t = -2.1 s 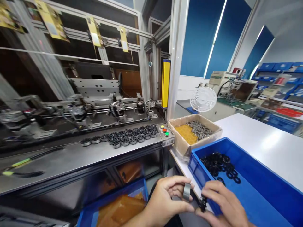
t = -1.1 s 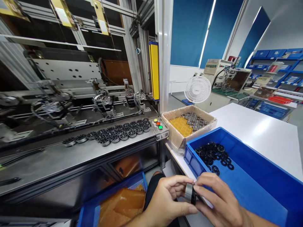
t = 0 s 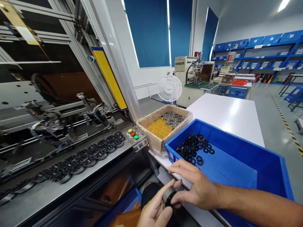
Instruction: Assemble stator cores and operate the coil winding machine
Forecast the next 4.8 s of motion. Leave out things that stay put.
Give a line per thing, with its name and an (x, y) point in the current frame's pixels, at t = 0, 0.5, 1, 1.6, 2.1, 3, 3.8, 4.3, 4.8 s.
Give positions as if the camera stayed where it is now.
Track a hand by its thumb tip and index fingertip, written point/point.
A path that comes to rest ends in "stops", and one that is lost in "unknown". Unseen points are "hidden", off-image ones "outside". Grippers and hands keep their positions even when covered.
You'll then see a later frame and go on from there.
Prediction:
silver metal stator core: (168, 196) (155, 179) (163, 183) (180, 193) (176, 192) (177, 195) (163, 181) (21, 198) outside
black plastic end cap: (172, 199) (149, 185) (144, 192) (162, 200) (157, 201) (159, 202) hidden hidden hidden
black plastic end cap: hidden hidden (199, 157) (185, 193) (182, 191) (182, 195) (166, 182) (21, 194) hidden
right hand: (169, 212)/(165, 175) (197, 155)/(200, 154) (196, 160)/(197, 158) (176, 193)/(168, 197) (178, 195)/(168, 191) (172, 205)/(166, 194) unknown

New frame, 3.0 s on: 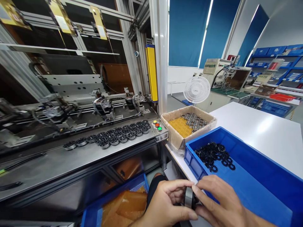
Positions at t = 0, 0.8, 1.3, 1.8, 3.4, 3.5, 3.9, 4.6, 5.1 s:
silver metal stator core: (188, 197) (175, 178) (71, 151) (61, 150) stops
silver metal stator core: hidden hidden hidden hidden (188, 117) (192, 127) (182, 171) (192, 196) (193, 193)
black plastic end cap: (194, 199) (177, 180) (72, 148) hidden (61, 148) stops
black plastic end cap: hidden hidden hidden hidden hidden hidden (209, 161) (198, 198) (198, 196)
left hand: (198, 226)/(195, 186) (169, 192)/(174, 170) (66, 151)/(63, 148) (102, 134)/(100, 124) (191, 122)/(191, 117) (193, 130)/(194, 121) (189, 188)/(188, 163) (201, 225)/(197, 184) (202, 221)/(197, 184)

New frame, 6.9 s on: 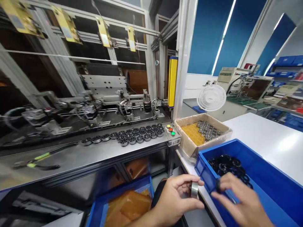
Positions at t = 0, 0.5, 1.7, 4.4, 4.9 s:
silver metal stator core: (195, 190) (205, 204) (209, 216) hidden hidden
black plastic end cap: (191, 189) (201, 202) hidden hidden hidden
black plastic end cap: (219, 186) (212, 206) (213, 222) hidden hidden
left hand: (206, 212)/(201, 180) outside/(214, 194) outside/(220, 204) unknown
right hand: (217, 190)/(222, 190) (220, 213)/(216, 207) (214, 218)/(208, 208) unknown

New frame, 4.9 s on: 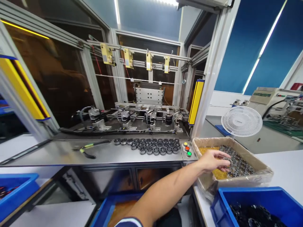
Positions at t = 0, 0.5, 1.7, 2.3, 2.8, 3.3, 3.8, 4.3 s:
silver metal stator core: (224, 164) outside outside outside outside outside outside outside
left hand: (235, 166)/(230, 160) outside outside outside outside outside outside outside

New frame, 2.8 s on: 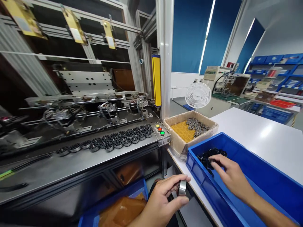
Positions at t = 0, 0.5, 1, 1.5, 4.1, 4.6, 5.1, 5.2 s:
silver metal stator core: (183, 188) (197, 202) (194, 201) (194, 202) hidden hidden hidden hidden
silver metal stator core: hidden hidden hidden hidden hidden hidden (183, 180) (186, 191)
black plastic end cap: (179, 188) (192, 201) (189, 200) (189, 201) hidden hidden hidden hidden
black plastic end cap: (210, 164) (203, 205) (200, 202) (200, 204) hidden hidden hidden hidden
black plastic end cap: hidden hidden hidden hidden hidden hidden (206, 177) (196, 193)
left hand: (188, 200)/(189, 178) outside/(202, 192) outside/(200, 190) outside/(199, 192) (193, 132)/(192, 129) (199, 128)/(198, 125) (191, 204)/(188, 171) (195, 220)/(193, 183)
right hand: (212, 164)/(209, 162) (209, 200)/(203, 198) (210, 205)/(202, 196) (209, 207)/(202, 199) unknown

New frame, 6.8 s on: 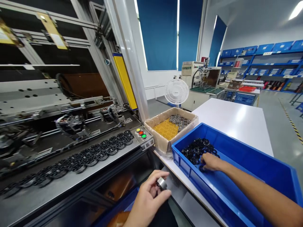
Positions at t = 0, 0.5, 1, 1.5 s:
silver metal stator core: (162, 183) (158, 190) (165, 194) (165, 199)
black plastic end cap: (159, 187) (154, 192) (162, 195) (161, 200)
black plastic end cap: (202, 166) (201, 151) (173, 195) (171, 199)
left hand: (171, 186)/(171, 174) (167, 215)/(165, 176) (176, 221)/(171, 182) (178, 220)/(172, 186)
right hand: (199, 161)/(204, 164) (200, 149)/(199, 152) (178, 199)/(175, 205) (182, 200)/(172, 192)

